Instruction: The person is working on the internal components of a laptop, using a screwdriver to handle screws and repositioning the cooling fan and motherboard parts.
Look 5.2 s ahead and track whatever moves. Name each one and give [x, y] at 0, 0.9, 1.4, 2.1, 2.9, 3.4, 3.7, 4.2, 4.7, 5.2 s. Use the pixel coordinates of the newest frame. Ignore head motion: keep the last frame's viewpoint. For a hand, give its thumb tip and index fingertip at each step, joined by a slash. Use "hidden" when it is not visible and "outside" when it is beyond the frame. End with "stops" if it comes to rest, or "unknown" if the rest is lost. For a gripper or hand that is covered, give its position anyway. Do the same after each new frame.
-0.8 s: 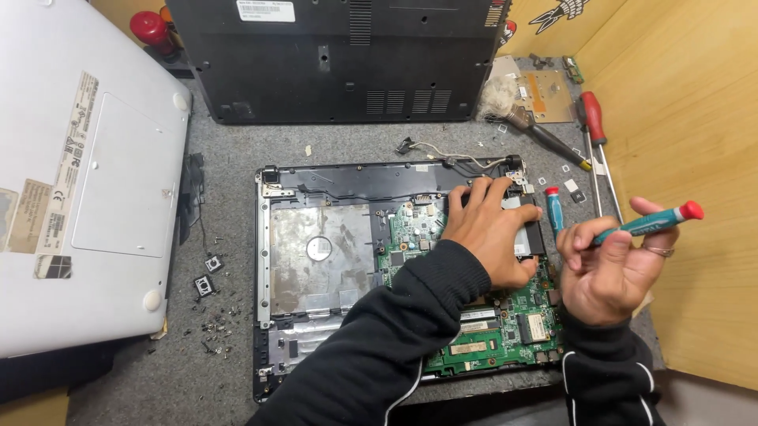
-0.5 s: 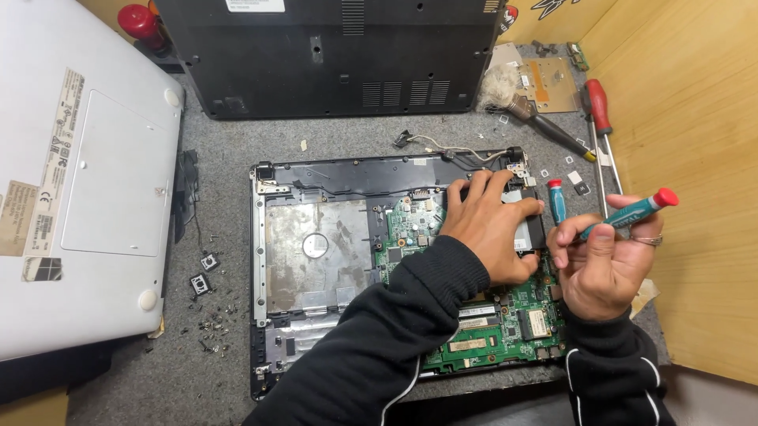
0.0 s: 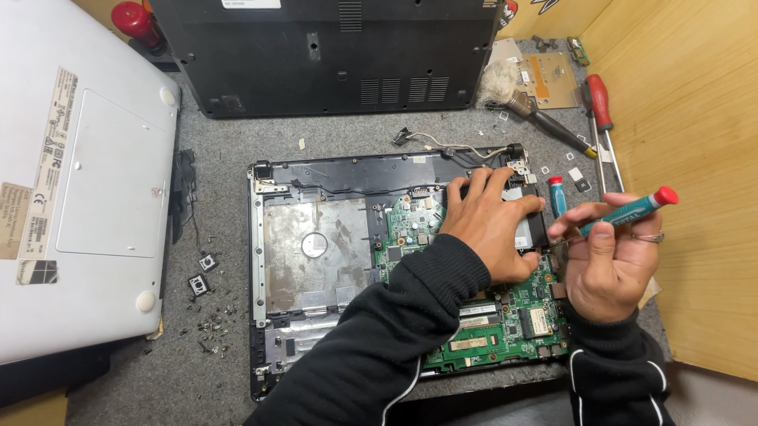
teal precision screwdriver with red cap: [621, 217] [630, 243] hidden hidden hidden hidden hidden hidden [606, 245] [616, 252]
left hand: [535, 260]/[540, 207] [664, 259]/[688, 229] [669, 246]/[679, 234] [678, 264]/[671, 255] [677, 265]/[676, 251] [682, 252]/[659, 256] [692, 252]/[671, 256] [691, 254]/[665, 264] [670, 248]/[661, 249] [672, 256]/[678, 250]
right hand: [601, 220]/[611, 202] [602, 226]/[614, 224] [613, 248]/[622, 233] [669, 251]/[669, 246] [667, 267]/[655, 265] [633, 252]/[622, 255] [623, 250]/[614, 248] [584, 277]/[588, 269] [618, 247]/[618, 235] [603, 243]/[616, 229]

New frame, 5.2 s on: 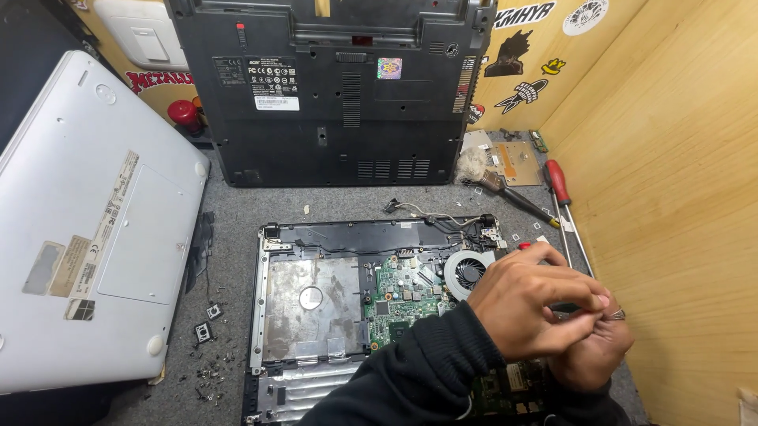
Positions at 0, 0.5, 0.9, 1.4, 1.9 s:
teal precision screwdriver with red cap: [564, 310] [555, 298] [556, 299] [572, 309] [623, 281]
left hand: [593, 312]/[598, 307] [584, 300]/[582, 297] [590, 301]/[585, 296] [601, 307]/[598, 303] [522, 271]/[544, 230]
right hand: [561, 303]/[570, 290] [557, 307]/[561, 310] [558, 311]/[567, 297] [559, 318]/[575, 294] [580, 282]/[588, 282]

